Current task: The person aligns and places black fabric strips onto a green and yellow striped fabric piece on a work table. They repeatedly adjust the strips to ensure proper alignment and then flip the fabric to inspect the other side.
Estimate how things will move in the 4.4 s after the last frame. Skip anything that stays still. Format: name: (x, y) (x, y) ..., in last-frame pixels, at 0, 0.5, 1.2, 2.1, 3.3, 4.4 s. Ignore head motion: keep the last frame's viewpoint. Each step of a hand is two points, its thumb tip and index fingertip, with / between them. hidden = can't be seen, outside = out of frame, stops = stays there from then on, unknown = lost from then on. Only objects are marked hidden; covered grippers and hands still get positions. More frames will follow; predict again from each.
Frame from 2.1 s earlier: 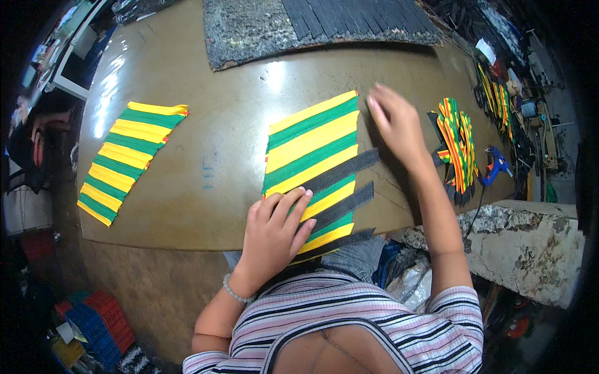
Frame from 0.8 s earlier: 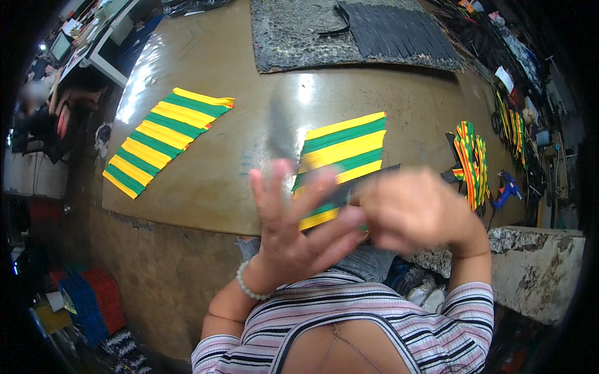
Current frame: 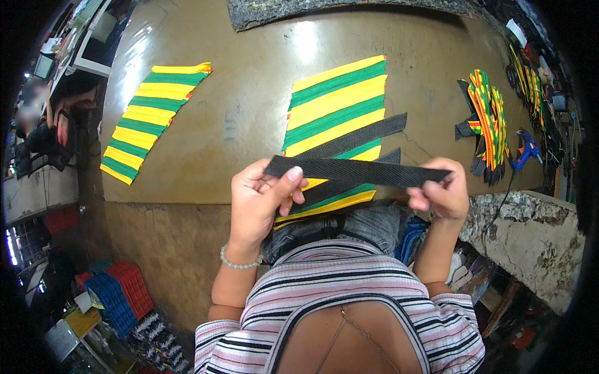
green and yellow striped fabric piece: (332, 138) (332, 138) (332, 154) (342, 150) stops
black fabric strip: (358, 171) (429, 183) (360, 150) (352, 149) (362, 140) (353, 138)
left hand: (292, 172)/(295, 172) (314, 188)/(314, 168) (291, 194)/(293, 181) (279, 162)/(278, 151) (292, 163)/(295, 149) (303, 180)/(308, 154)
right hand: (424, 185)/(413, 163) (390, 174)/(389, 158) (310, 149)/(317, 146) (310, 151)/(318, 147) (335, 139)/(341, 135) (356, 136)/(368, 134)

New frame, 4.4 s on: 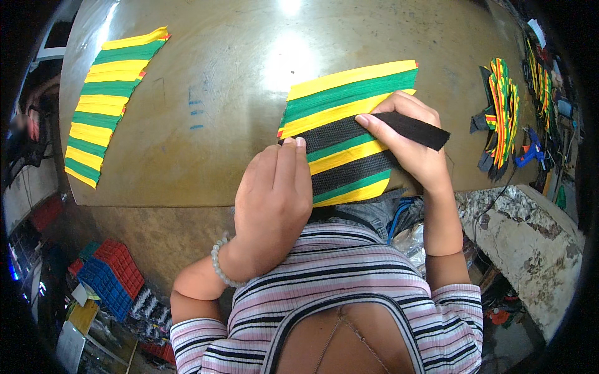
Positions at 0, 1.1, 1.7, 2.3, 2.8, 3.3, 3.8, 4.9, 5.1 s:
green and yellow striped fabric piece: (342, 137) (342, 137) (342, 137) (342, 137) (342, 137) (342, 137) (342, 137) (339, 147) (339, 151)
black fabric strip: (360, 126) (361, 119) (362, 119) (357, 120) (359, 122) (359, 122) (359, 122) (342, 142) (331, 147)
black fabric strip: hidden hidden hidden outside hidden (493, 84) (396, 146) (376, 108) (368, 109)
left hand: (294, 173)/(299, 141) (361, 175)/(353, 121) (364, 172)/(354, 119) (317, 177)/(310, 132) (315, 178)/(314, 137) (310, 165)/(315, 136) (337, 173)/(343, 164) (304, 186)/(306, 174) (297, 182)/(297, 166)
right hand: (362, 120)/(376, 117) (396, 107)/(400, 108) (396, 107)/(404, 104) (410, 120)/(404, 104) unknown

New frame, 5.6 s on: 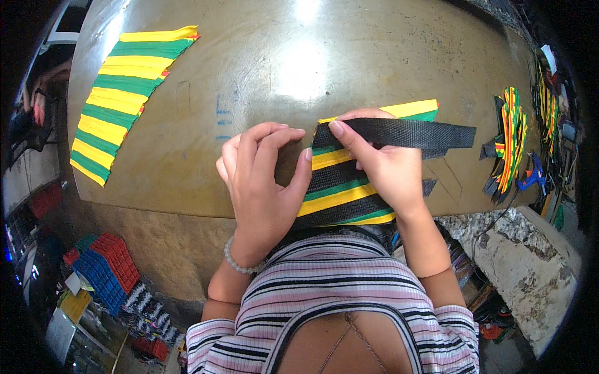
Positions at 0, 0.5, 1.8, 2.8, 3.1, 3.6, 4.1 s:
black fabric strip: (393, 133) (397, 142) (394, 116) (396, 116) (399, 118) (398, 118) (394, 114)
left hand: (302, 156)/(296, 138) (309, 151)/(305, 133) (307, 149)/(329, 130) (357, 149)/(388, 122) (360, 150)/(389, 124) (360, 152)/(389, 124) (354, 148)/(384, 121)
right hand: (332, 127)/(338, 123) (333, 130)/(339, 125) (411, 109)/(417, 109) (417, 108)/(421, 111) (422, 110)/(425, 113) (418, 114)/(427, 117) (397, 132)/(398, 103)

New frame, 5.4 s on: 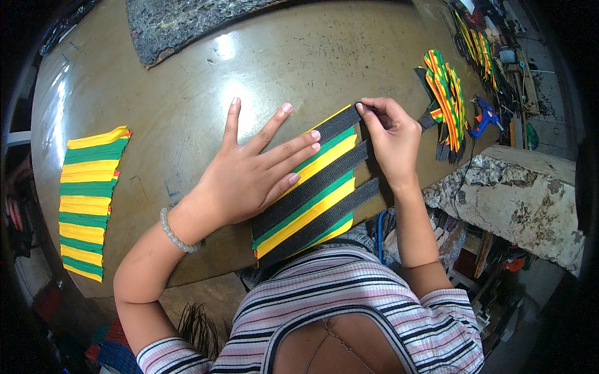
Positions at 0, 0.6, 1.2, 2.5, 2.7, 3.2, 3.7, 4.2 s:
green and yellow striped fabric piece: (306, 192) (306, 192) (306, 192) (306, 192) (303, 180) (345, 216) (222, 189) (289, 143)
black fabric strip: (316, 184) (316, 184) (316, 184) (316, 184) (317, 175) (364, 208) (192, 238) (299, 190)
black fabric strip: (318, 137) (319, 136) (320, 132) (312, 134) (319, 128) (367, 168) (184, 275) (324, 205)
right hand: (361, 107)/(364, 101) (358, 113)/(361, 106) (359, 110)/(365, 104) (348, 148)/(349, 132) (369, 201)/(374, 192) (376, 242)/(370, 212) (335, 196)/(335, 166) (307, 63)/(297, 48)

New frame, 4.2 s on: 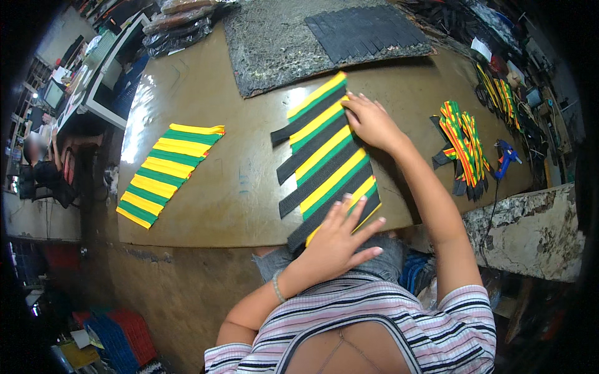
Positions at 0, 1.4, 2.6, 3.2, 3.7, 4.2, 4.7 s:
black fabric strip: (332, 203) (379, 175) stops
black fabric strip: (351, 223) (399, 202) stops
black fabric strip: (322, 40) (332, 28) (428, 180) (391, 164) stops
left hand: (373, 254)/(379, 218) (184, 223)/(216, 204) (367, 221)/(375, 209) (363, 227)/(371, 215) (362, 235)/(378, 222) stops
right hand: (349, 115)/(343, 105) (335, 41)/(332, 47) (401, 201)/(398, 193) (375, 191)/(375, 183) stops

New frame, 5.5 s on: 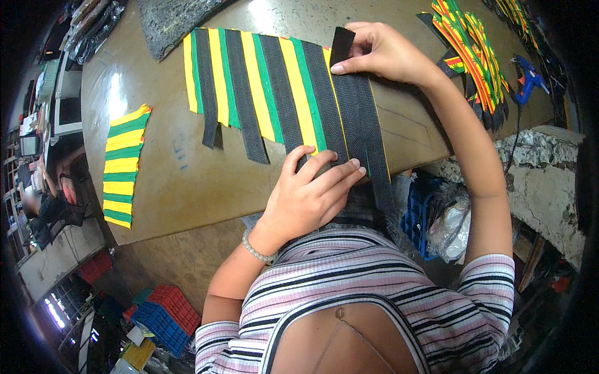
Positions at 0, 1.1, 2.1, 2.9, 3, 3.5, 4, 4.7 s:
left hand: (341, 195)/(360, 169) (359, 178)/(361, 163) (357, 149)/(350, 103) (325, 139)/(334, 104) (323, 139)/(336, 104) (348, 148)/(341, 106) (366, 165)/(360, 118) (351, 173)/(359, 157)
right hand: (332, 74)/(351, 63) (329, 72)/(352, 63) (338, 39)/(338, 29) (365, 185)/(350, 169) (361, 150)/(352, 137) (382, 127)/(378, 117) outside outside

